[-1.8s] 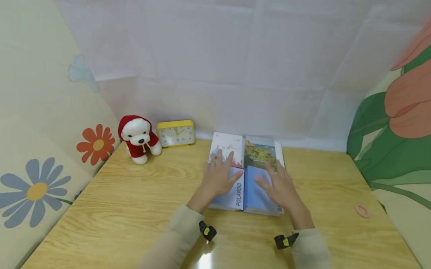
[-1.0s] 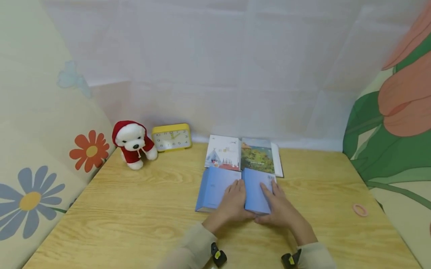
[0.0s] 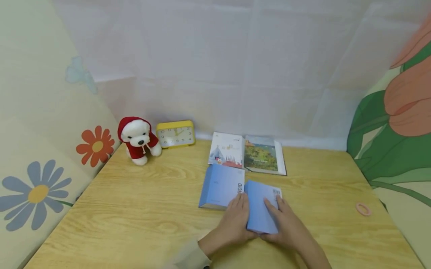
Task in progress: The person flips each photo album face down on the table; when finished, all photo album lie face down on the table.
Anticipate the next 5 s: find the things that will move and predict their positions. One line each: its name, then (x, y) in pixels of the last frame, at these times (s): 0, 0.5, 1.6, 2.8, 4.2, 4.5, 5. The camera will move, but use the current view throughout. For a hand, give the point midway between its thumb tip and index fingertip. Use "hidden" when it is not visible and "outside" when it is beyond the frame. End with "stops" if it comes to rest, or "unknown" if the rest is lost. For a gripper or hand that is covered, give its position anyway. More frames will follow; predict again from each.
blue Polaroid photo album: (264, 208) (263, 211) (264, 209) (273, 208) (276, 218) stops
right hand: (248, 216) (247, 219) (248, 216) (256, 210) (272, 222) (248, 198) (215, 189)

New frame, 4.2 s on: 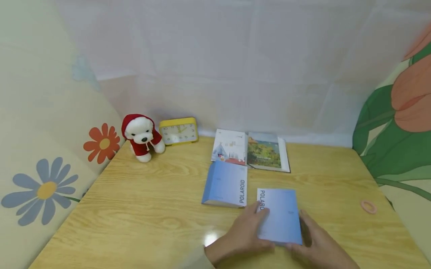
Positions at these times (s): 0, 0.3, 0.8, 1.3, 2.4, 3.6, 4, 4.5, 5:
blue Polaroid photo album: (226, 184) (226, 184) (227, 183) (229, 186) (225, 207) (232, 202) (231, 202) (232, 202) (230, 214)
left hand: (256, 223) (234, 197) (206, 185) (204, 188) (201, 209) (222, 213) (218, 213) (219, 213) (209, 224)
right hand: (275, 219) (250, 196) (218, 186) (215, 195) (210, 217) (217, 209) (217, 209) (217, 207) (226, 222)

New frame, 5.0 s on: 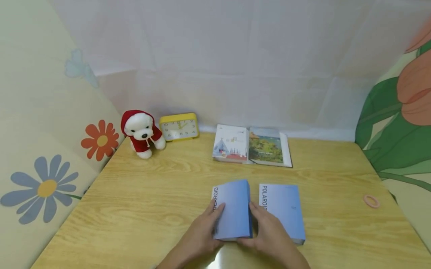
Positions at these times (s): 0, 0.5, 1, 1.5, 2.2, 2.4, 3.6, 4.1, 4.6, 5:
left hand: (211, 221) (211, 226) (235, 167) (244, 154) (243, 166) (242, 166) (246, 159) (253, 154) (257, 156) (255, 158)
right hand: (228, 219) (227, 228) (263, 164) (258, 152) (256, 163) (255, 165) (246, 159) (252, 155) (258, 151) (255, 152)

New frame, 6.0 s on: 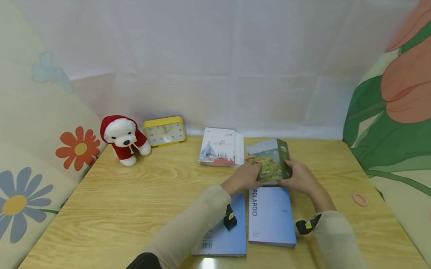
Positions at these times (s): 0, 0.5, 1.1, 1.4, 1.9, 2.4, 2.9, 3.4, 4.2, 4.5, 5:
white illustrated photo album: (220, 147) (220, 147) (220, 147) (220, 146) (220, 146) (219, 152) (216, 162) (211, 154) (216, 152) (219, 152) (220, 151)
left hand: (248, 175) (245, 178) (226, 158) (203, 152) (199, 155) (192, 165) (188, 176) (184, 163) (200, 160) (200, 164) (209, 165)
right hand: (267, 169) (269, 174) (248, 158) (214, 149) (207, 155) (207, 165) (203, 175) (197, 168) (197, 158) (200, 158) (204, 157)

